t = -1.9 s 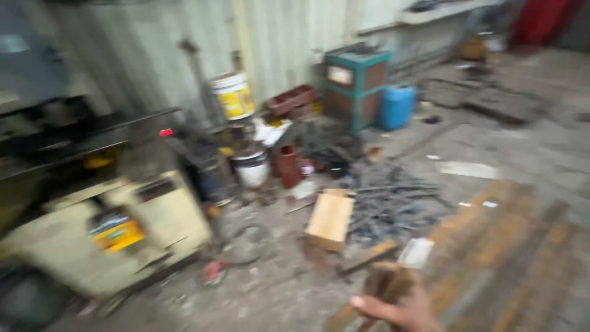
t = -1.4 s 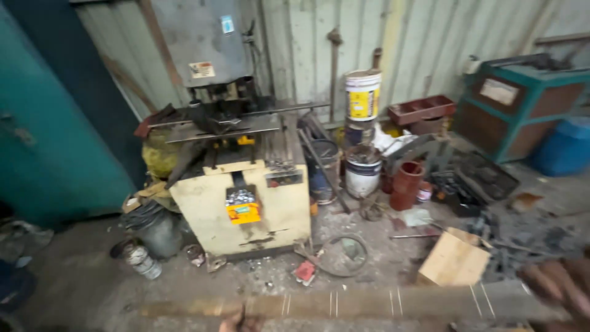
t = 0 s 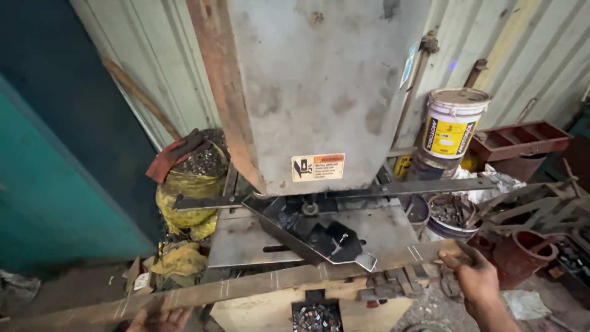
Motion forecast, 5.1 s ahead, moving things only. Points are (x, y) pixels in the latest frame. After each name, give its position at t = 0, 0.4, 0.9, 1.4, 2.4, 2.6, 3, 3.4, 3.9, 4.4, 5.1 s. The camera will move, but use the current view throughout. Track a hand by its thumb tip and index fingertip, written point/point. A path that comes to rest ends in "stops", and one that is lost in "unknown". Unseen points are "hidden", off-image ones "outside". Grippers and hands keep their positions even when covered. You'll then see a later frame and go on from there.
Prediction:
long rusty flat steel bar with chalk marks: (217, 291) (216, 275) (151, 247) (140, 236) (144, 221) (145, 220) (141, 225) stops
black hinged metal stripper arm: (312, 235) (312, 235) (312, 235) (312, 235) (312, 235) (312, 235) (296, 243) (307, 217) (311, 220) (307, 223) (306, 219)
left hand: (148, 299)/(166, 288) (146, 285)/(161, 274) (182, 251)/(190, 247) (190, 241)/(190, 233) (191, 220)/(187, 219) (192, 219)/(190, 220) (189, 220)/(189, 222) (189, 222)/(188, 224) (162, 235)/(165, 232) (132, 236)/(142, 232) (140, 234)/(144, 230)
right hand: (443, 254)/(458, 241) (434, 245)/(450, 233) (362, 239)/(370, 230) (353, 229)/(353, 218) (340, 221)/(347, 214) (338, 217)/(346, 211) (350, 271)/(352, 265) (366, 206)/(366, 198) (368, 197)/(370, 186) (366, 202)/(369, 189) (369, 208)/(370, 203)

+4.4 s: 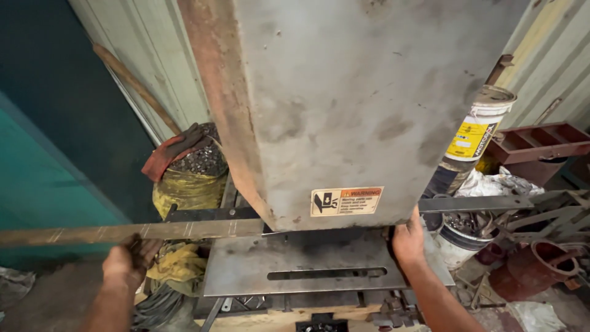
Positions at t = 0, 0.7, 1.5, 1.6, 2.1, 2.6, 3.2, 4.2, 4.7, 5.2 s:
long rusty flat steel bar with chalk marks: (144, 231) (145, 228) (180, 232) (181, 233) (181, 233) (181, 233) (182, 234) (182, 225) (185, 228) (185, 230)
black hinged metal stripper arm: (330, 233) (329, 229) (333, 258) (333, 258) (333, 258) (333, 258) (331, 258) (326, 233) (330, 235) (329, 242)
left hand: (131, 239)/(142, 234) (139, 238)/(144, 232) (185, 238)/(189, 233) (189, 238)/(191, 231) (190, 236)/(191, 233) (187, 239)/(186, 234) (188, 235)/(188, 231) (131, 235)/(136, 231) (132, 237)/(138, 233) (136, 237)/(144, 235)
right hand: (397, 212)/(401, 197) (404, 222)/(404, 214) (395, 233)/(417, 222) (396, 233)/(414, 225) (400, 233)/(410, 228) (400, 234)/(426, 221) (394, 275)/(395, 265) (393, 225)/(390, 206) (396, 226)/(391, 209) (412, 239)/(412, 228)

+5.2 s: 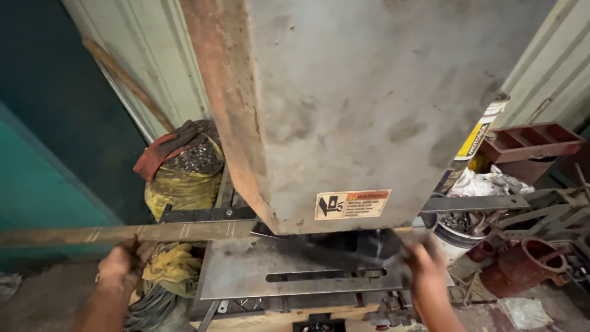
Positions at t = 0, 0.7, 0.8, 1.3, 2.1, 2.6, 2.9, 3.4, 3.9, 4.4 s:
long rusty flat steel bar with chalk marks: (185, 231) (196, 232) (197, 233) (196, 235) (199, 230) (199, 229) (202, 226) (202, 227) (204, 224) (236, 232)
black hinged metal stripper arm: (334, 245) (334, 264) (334, 264) (334, 264) (334, 251) (333, 235) (336, 233) (335, 234) (336, 252) (332, 260)
left hand: (135, 239)/(143, 236) (193, 232)/(192, 231) (193, 233)/(192, 230) (188, 234)/(190, 234) (196, 231)/(195, 229) (178, 236)/(187, 233) (150, 233)/(156, 228) (151, 232)/(158, 230) (152, 235)/(159, 233) (191, 233)/(194, 229)
right hand: (420, 245)/(419, 233) (428, 223)/(434, 228) (428, 224)/(442, 216) (429, 224)/(435, 221) (404, 264)/(404, 252) (402, 223)/(408, 205) (405, 220)/(402, 206) (403, 216)/(400, 209) (440, 263)/(426, 274) (432, 220)/(432, 217)

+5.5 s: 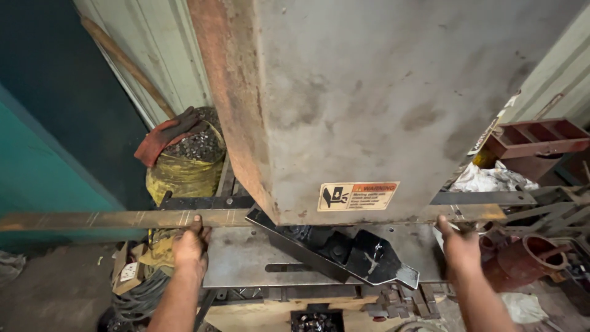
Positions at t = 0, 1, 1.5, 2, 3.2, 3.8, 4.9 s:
long rusty flat steel bar with chalk marks: (240, 218) (241, 215) (246, 214) (248, 216) (291, 223) (290, 219) (294, 214)
black hinged metal stripper arm: (334, 249) (333, 223) (335, 222) (337, 224) (335, 253) (335, 253) (333, 224)
left hand: (198, 216)/(196, 215) (181, 219)/(183, 215) (166, 218)/(170, 216) (165, 219)/(172, 220) (202, 225)/(199, 221) (203, 220)/(199, 216) (206, 216)/(201, 214)
right hand: (441, 220)/(449, 219) (404, 206)/(407, 192) (407, 202)/(402, 195) (411, 203)/(410, 194) (439, 217)/(443, 209) (431, 225)/(448, 220) (406, 204)/(403, 201)

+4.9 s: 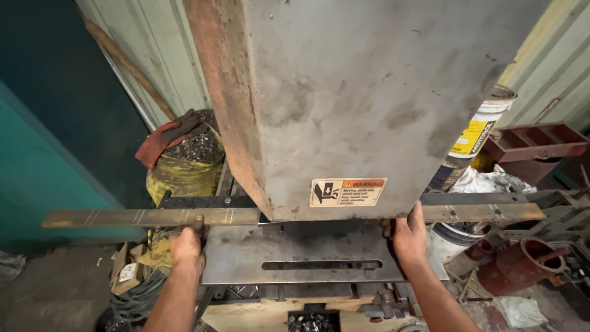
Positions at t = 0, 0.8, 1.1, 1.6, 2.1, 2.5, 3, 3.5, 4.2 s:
long rusty flat steel bar with chalk marks: (289, 216) (294, 217) (295, 218) (347, 216) stops
black hinged metal stripper arm: (328, 226) (331, 226) (329, 258) (322, 263) (322, 263) (322, 263) (322, 263) (329, 226) (326, 226)
left hand: (202, 217)/(197, 215) (202, 221)/(197, 216) (150, 219)/(159, 216) (201, 220)/(200, 217) (193, 219)/(191, 219) (192, 219)/(191, 218) (193, 216)/(192, 215) (191, 219)/(195, 222) (192, 219)/(187, 215)
right hand: (398, 206)/(396, 202) (399, 204)/(402, 188) (423, 276)/(419, 274) (437, 216)/(451, 210) (431, 214)/(436, 209) (432, 215)/(436, 209) (412, 269)/(412, 266) (399, 211)/(402, 197) (396, 206)/(396, 201)

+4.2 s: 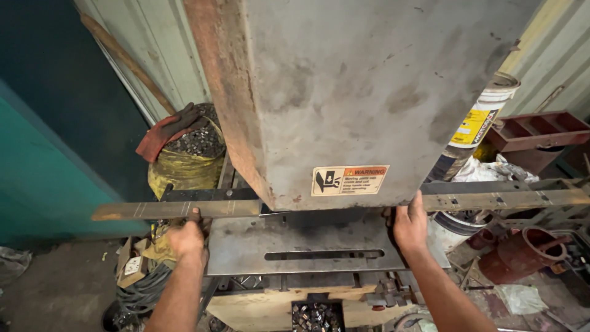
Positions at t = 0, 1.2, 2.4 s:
long rusty flat steel bar with chalk marks: (350, 206) (387, 208) (404, 208)
black hinged metal stripper arm: (329, 216) (332, 243) (332, 243)
left hand: (196, 209)/(191, 206) (164, 220)/(167, 219) (185, 212)/(190, 211)
right hand: (400, 194)/(400, 189) (442, 205)/(449, 199) (441, 206)/(452, 201)

